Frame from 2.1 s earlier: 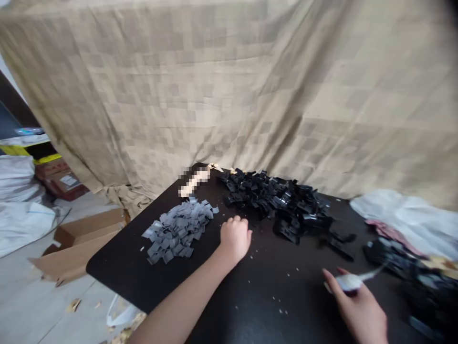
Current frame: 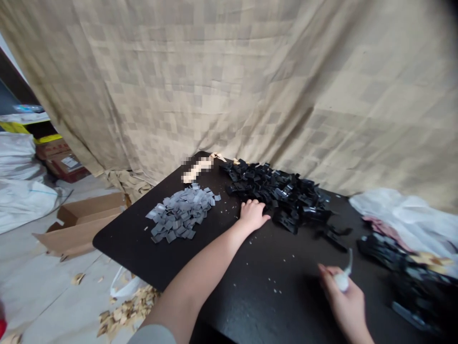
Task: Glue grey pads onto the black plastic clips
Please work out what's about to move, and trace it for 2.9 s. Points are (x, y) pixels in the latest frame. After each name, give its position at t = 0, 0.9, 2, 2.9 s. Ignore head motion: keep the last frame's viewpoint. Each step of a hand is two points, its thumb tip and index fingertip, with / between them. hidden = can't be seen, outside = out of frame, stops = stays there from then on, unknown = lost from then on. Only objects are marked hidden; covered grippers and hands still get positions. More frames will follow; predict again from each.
white glue bottle: (342, 281) (334, 279) outside (276, 236)
grey pad: hidden (192, 200) outside (257, 254)
left hand: (270, 216)/(265, 208) (195, 201)/(195, 199) outside/(332, 337) (255, 253)/(255, 254)
right hand: (318, 267)/(323, 276) (312, 266)/(317, 271) outside (265, 236)/(261, 225)

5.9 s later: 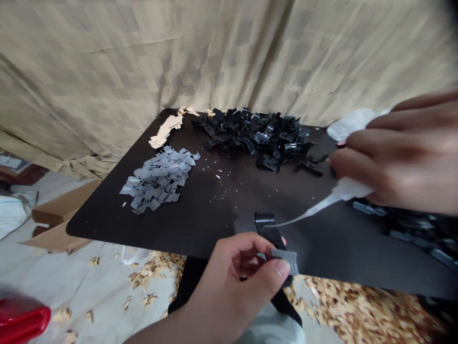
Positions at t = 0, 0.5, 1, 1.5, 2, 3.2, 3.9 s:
white glue bottle: hidden hidden (339, 194) (285, 237) (287, 242) (283, 247) (282, 243)
black plastic clip: (269, 234) (272, 235) (262, 223) (267, 219) (266, 234) (262, 239) (263, 233)
grey pad: (286, 262) (285, 260) (270, 240) (265, 231) (260, 217) (255, 217) (257, 215)
left hand: (286, 262)/(277, 260) (288, 262)/(277, 262) (271, 238)/(270, 248) (264, 232)/(259, 239) (265, 219)/(252, 220) (266, 216)/(264, 210) (255, 206)/(262, 210)

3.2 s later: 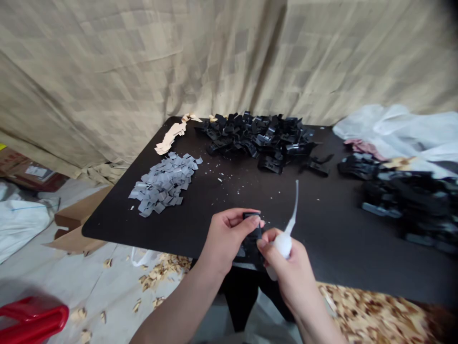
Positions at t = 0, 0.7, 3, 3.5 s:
white glue bottle: (281, 249) (280, 245) hidden (284, 165)
left hand: (262, 218)/(261, 212) (252, 208)/(261, 212) (178, 185)/(167, 178) (165, 184)/(162, 183)
right hand: (258, 240)/(264, 249) (260, 232)/(265, 237) unknown

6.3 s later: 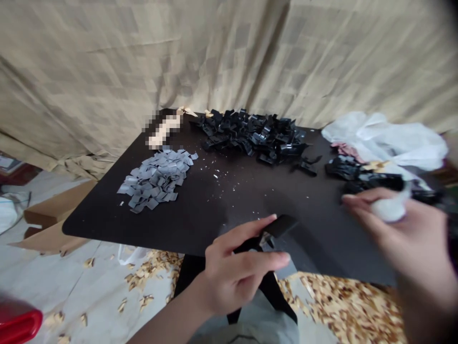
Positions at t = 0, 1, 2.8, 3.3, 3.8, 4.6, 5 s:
white glue bottle: (389, 208) (314, 254) (344, 180) (314, 188) (313, 188) (311, 199) (279, 233)
black plastic clip: (276, 232) (273, 224) (263, 219) (262, 223) (261, 222) (250, 218) (257, 212)
grey pad: (286, 267) (284, 232) (271, 234) (272, 237) (269, 236) (258, 229) (262, 225)
left hand: (258, 258)/(292, 262) (267, 243)/(281, 234) (271, 232)/(272, 239) (271, 234)/(273, 240) (269, 233)/(272, 238) (256, 223)/(261, 229) (263, 222)/(270, 225)
right hand: (345, 205)/(351, 208) (288, 241)/(289, 240) (338, 171)/(355, 172) (311, 169)/(331, 178) (313, 171)/(326, 178) (299, 199)/(306, 204) (261, 223)/(258, 231)

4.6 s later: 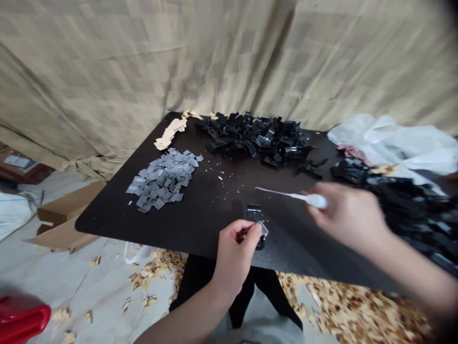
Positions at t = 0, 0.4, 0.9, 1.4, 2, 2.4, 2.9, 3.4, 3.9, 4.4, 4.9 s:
white glue bottle: (316, 201) (283, 234) (285, 234) (282, 236) (289, 241) (303, 249) (315, 255) (333, 266) (356, 279) (348, 274) (318, 260)
black plastic clip: (255, 218) (259, 213) (259, 221) (258, 222) (265, 219) (272, 227) (281, 229) (293, 235) (313, 241) (306, 238) (283, 236)
grey pad: (263, 229) (267, 226) (252, 223) (251, 218) (274, 233) (311, 284) (310, 288) (333, 303) (333, 299) (332, 294) (283, 221)
left hand: (260, 223)/(266, 230) (268, 223)/(275, 226) (253, 221)/(249, 213) (251, 216)/(246, 216) (259, 238)/(270, 237) (285, 288)/(298, 298) (290, 297)/(301, 300) (313, 299)/(319, 315) (315, 312)/(324, 325) (323, 318)/(329, 328) (279, 224)/(285, 222)
right hand: (304, 201)/(311, 205) (266, 224)/(263, 231) (266, 222)/(264, 231) (262, 225)/(263, 235) (268, 228)/(268, 237) (280, 233)/(280, 244) (290, 236)/(288, 248) (300, 243)/(299, 254) (320, 247)/(321, 257) (313, 246)/(313, 256) (290, 241)/(289, 252)

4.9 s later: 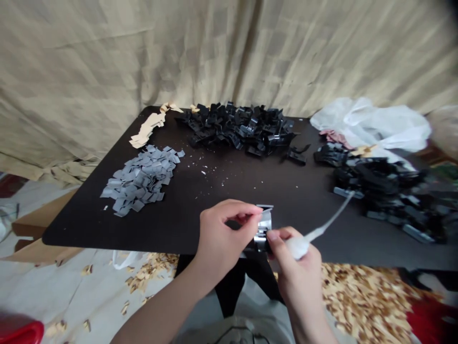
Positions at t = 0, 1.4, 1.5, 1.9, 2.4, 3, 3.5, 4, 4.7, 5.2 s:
white glue bottle: (296, 247) (282, 247) (281, 246) (280, 246) (280, 242) (277, 239) outside (383, 152) (264, 156) (252, 187)
black plastic clip: (263, 227) (250, 235) (249, 235) (249, 235) (248, 233) (248, 231) hidden hidden hidden hidden
grey pad: (260, 212) (250, 217) (249, 218) (249, 219) (249, 217) (248, 215) hidden hidden hidden hidden
grey pad: hidden hidden hidden hidden hidden hidden hidden hidden (164, 165) (233, 178)
left hand: (256, 216)/(262, 213) (254, 215)/(253, 215) stops
right hand: (269, 232)/(270, 242) (258, 234)/(261, 250) (257, 234)/(261, 249) (257, 234)/(260, 248) (256, 233)/(260, 246) (253, 232)/(258, 245) (428, 174)/(431, 184) (362, 157)/(368, 161) (258, 158)/(261, 152) (239, 173)/(233, 181)

